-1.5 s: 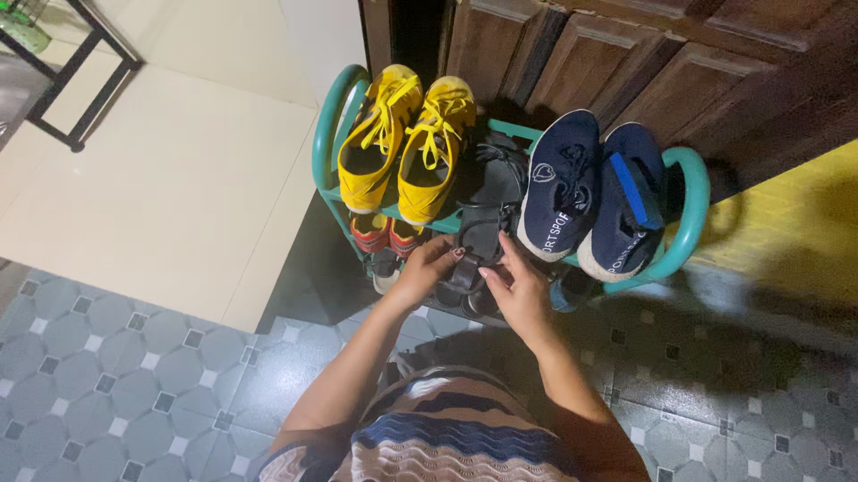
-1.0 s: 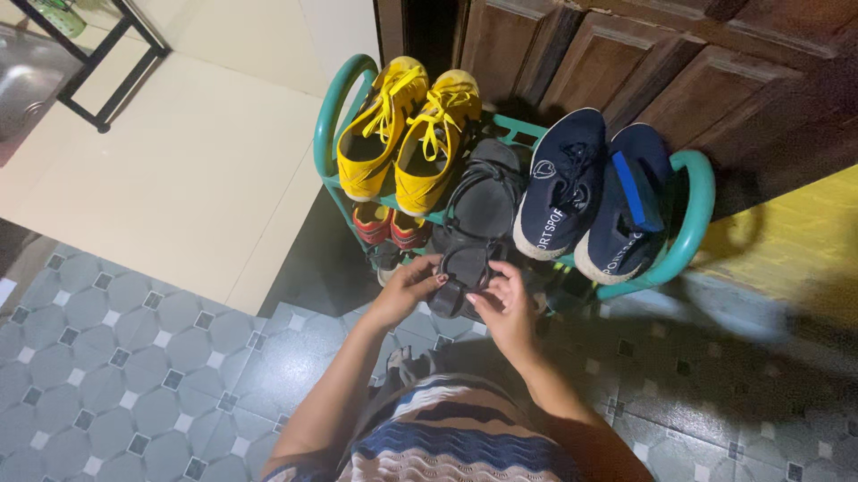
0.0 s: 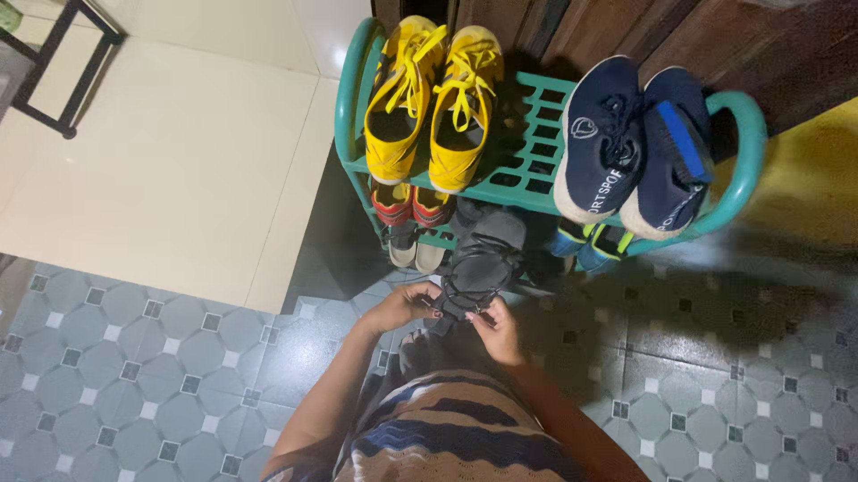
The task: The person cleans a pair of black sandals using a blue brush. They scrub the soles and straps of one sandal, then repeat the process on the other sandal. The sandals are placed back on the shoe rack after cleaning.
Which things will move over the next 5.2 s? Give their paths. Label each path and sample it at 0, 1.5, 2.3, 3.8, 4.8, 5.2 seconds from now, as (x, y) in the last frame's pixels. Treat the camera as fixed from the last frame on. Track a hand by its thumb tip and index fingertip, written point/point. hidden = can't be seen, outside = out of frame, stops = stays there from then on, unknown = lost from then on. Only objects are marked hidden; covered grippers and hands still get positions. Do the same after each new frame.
black strappy sandal: (477, 270) (443, 262) (442, 249) hidden hidden hidden
black strappy sandal: (401, 237) (401, 237) (401, 237) (393, 249) (419, 294) (484, 245)
left hand: (437, 316)/(444, 303) (435, 265)/(436, 256) (440, 246)/(444, 238) (398, 250)/(399, 244) (379, 327)/(399, 312) (409, 308)/(448, 287)
right hand: (470, 316)/(474, 304) (446, 266)/(461, 251) (453, 212)/(457, 212) (430, 246)/(431, 236) (452, 265)/(453, 257) (546, 216)/(549, 192)

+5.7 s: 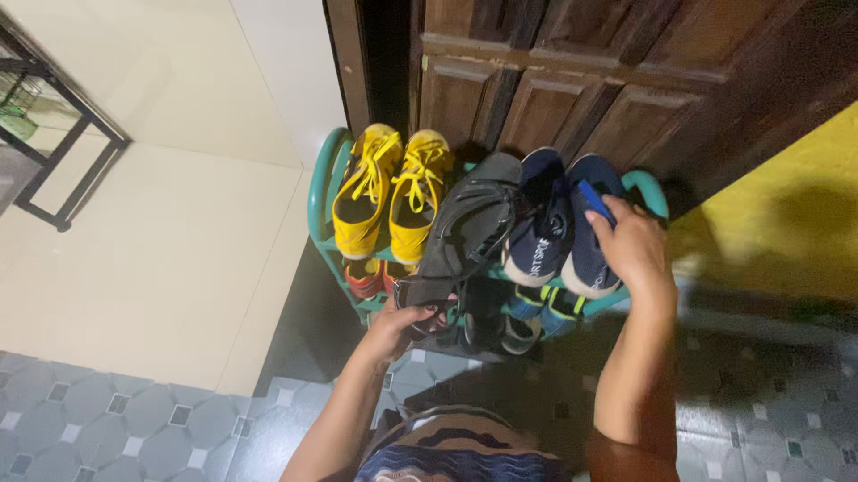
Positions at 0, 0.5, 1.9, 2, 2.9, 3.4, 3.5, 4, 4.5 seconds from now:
black strappy sandal: (463, 241) (484, 235) (463, 195) (462, 195) (469, 213) (464, 214) (462, 218) (468, 213) (467, 208)
blue brush: (597, 205) (497, 212) (506, 180) (530, 163) (542, 134) (550, 138) (513, 152) (535, 133) (585, 127)
left hand: (428, 311)/(440, 288) (463, 292)/(474, 266) (428, 261)/(451, 238) (426, 264)/(447, 241) (433, 281)/(451, 262) (424, 284)/(442, 260) (429, 283)/(448, 261) (421, 285)/(441, 260) (417, 279)/(442, 258)
right hand: (595, 214)/(608, 197) (517, 230)/(500, 210) (528, 206)/(502, 181) (541, 196)/(518, 168) (541, 166)/(525, 135) (545, 169)/(534, 137) (519, 182)/(510, 151) (541, 161)/(528, 137) (576, 159)/(568, 127)

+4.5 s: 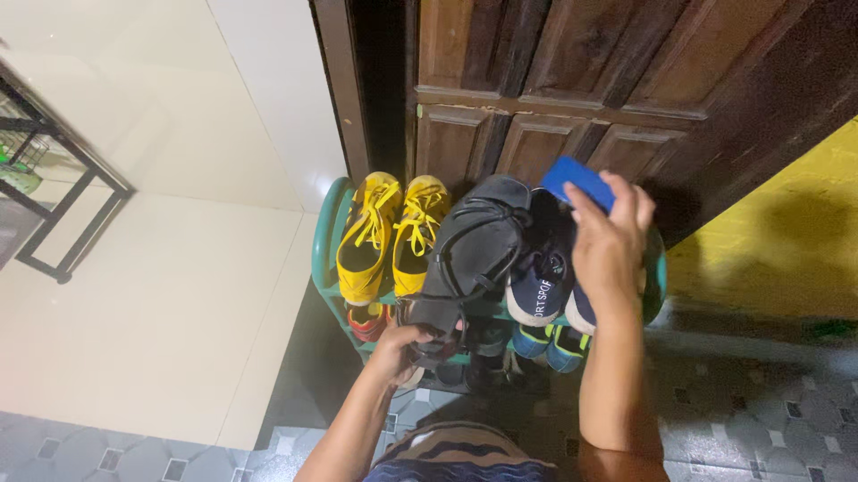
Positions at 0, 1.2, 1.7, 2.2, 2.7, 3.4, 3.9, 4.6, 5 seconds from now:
black strappy sandal: (469, 261) (462, 241) (468, 246) (473, 254) (467, 264) (469, 246) (469, 248) (476, 252) (476, 247)
blue brush: (581, 186) (536, 227) (505, 248) (507, 227) (492, 237) (565, 185) (576, 183) (578, 181) (576, 192)
left hand: (424, 336)/(447, 311) (409, 268)/(461, 283) (414, 271)/(463, 280) (466, 310)/(463, 275) (468, 313)/(456, 276) (457, 313)/(452, 292) (456, 314)/(452, 298) (452, 315)/(458, 297) (451, 306)/(462, 282)
right hand: (574, 216)/(564, 188) (545, 254)/(526, 233) (525, 267)/(495, 253) (518, 254)/(496, 234) (508, 260)/(490, 240) (562, 216)/(552, 189) (569, 215)/(566, 183) (574, 211)/(566, 181) (573, 223)/(565, 196)

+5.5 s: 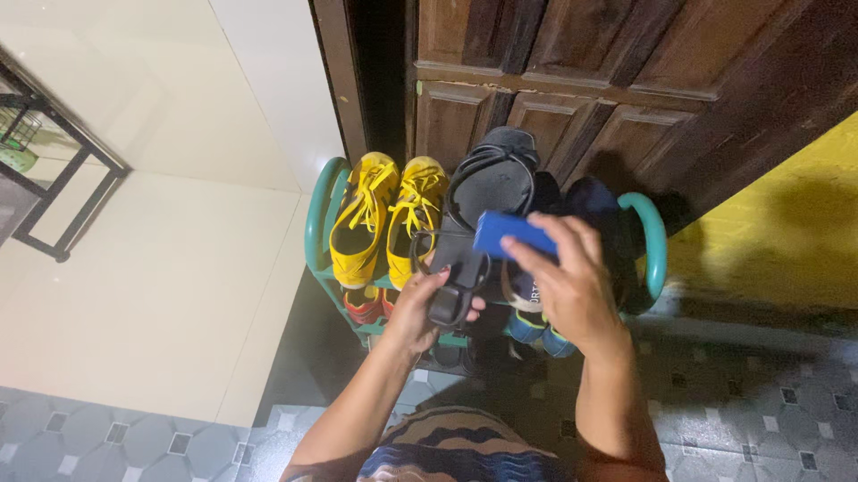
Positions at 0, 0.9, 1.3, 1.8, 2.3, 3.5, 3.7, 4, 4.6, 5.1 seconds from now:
black strappy sandal: (472, 225) (463, 247) (469, 252) (472, 263) (474, 264) (473, 246) (471, 244) (471, 244) (469, 255) (468, 256)
blue brush: (516, 237) (502, 245) (516, 216) (561, 178) (591, 177) (562, 190) (524, 209) (564, 191) (497, 235) (498, 236)
left hand: (445, 270)/(459, 252) (440, 280)/(460, 265) (442, 289)/(462, 276) (440, 301)/(459, 288) (439, 307)/(454, 285) (442, 303)/(440, 265) (444, 302)/(442, 263) (443, 302)/(436, 262) (449, 309)/(443, 262) (452, 313)/(446, 264)
right hand: (534, 260)/(509, 239) (511, 269)/(488, 251) (524, 236)/(511, 219) (560, 203)/(554, 179) (587, 210)/(582, 177) (563, 220)/(551, 194) (530, 239)/(520, 214) (559, 223)/(554, 195) (515, 262)/(491, 245) (513, 258)/(499, 239)

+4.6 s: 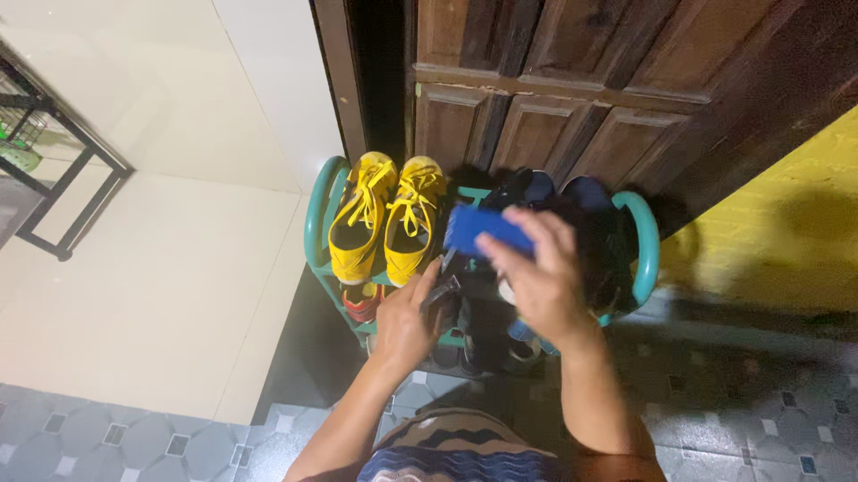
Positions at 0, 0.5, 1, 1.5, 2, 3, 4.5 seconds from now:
black strappy sandal: (463, 254) (462, 255) (466, 244) (465, 246) (464, 242) (464, 239) (472, 231)
blue brush: (489, 233) (491, 234) (528, 200) (555, 185) (568, 176) (554, 201) (516, 222)
left hand: (443, 308)/(437, 261) (446, 312)/(440, 262) (439, 315)/(435, 265) (427, 301)/(426, 267) (422, 296)/(419, 268) (424, 286)/(423, 264) (434, 280)/(433, 257)
right hand: (507, 260)/(483, 242) (505, 256)/(491, 237) (534, 233)/(527, 205) (555, 214)/(550, 186) (570, 204)/(558, 176) (551, 241)/(550, 211) (517, 250)/(512, 221)

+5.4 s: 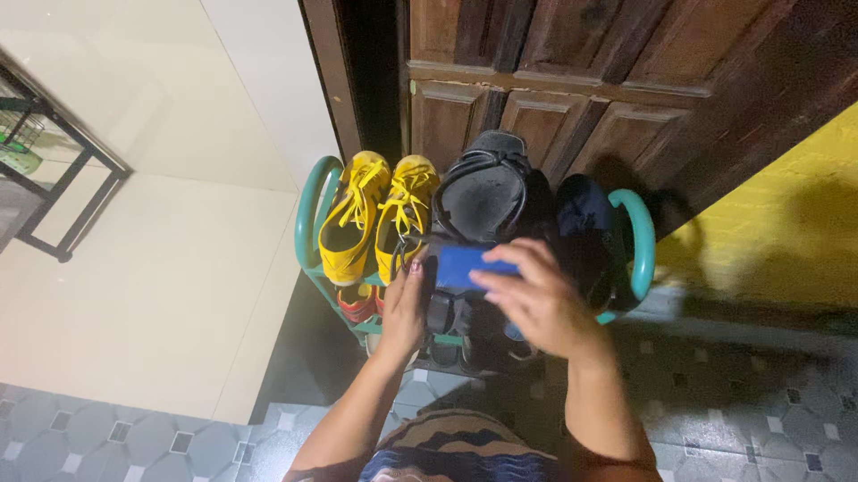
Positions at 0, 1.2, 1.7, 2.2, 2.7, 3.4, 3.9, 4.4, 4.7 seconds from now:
black strappy sandal: (469, 230) (466, 221) (467, 219) (462, 224) (465, 231) (474, 254) (469, 241) (478, 238) (476, 237)
blue brush: (476, 268) (461, 305) (462, 294) (489, 250) (513, 205) (558, 174) (511, 199) (561, 170) (549, 180)
left hand: (415, 268)/(429, 249) (425, 258)/(436, 236) (425, 257)/(434, 236) (425, 261)/(442, 241) (435, 270)/(453, 259) (437, 290)/(434, 264) (439, 300)/(440, 258) (436, 306)/(437, 261) (435, 300)/(433, 261)
right hand: (492, 297)/(478, 273) (488, 318)/(462, 301) (476, 308)/(455, 295) (503, 272)/(486, 249) (523, 227)/(514, 202) (564, 206)/(563, 169) (520, 226)/(508, 200) (559, 200)/(561, 165) (553, 217)/(558, 183)

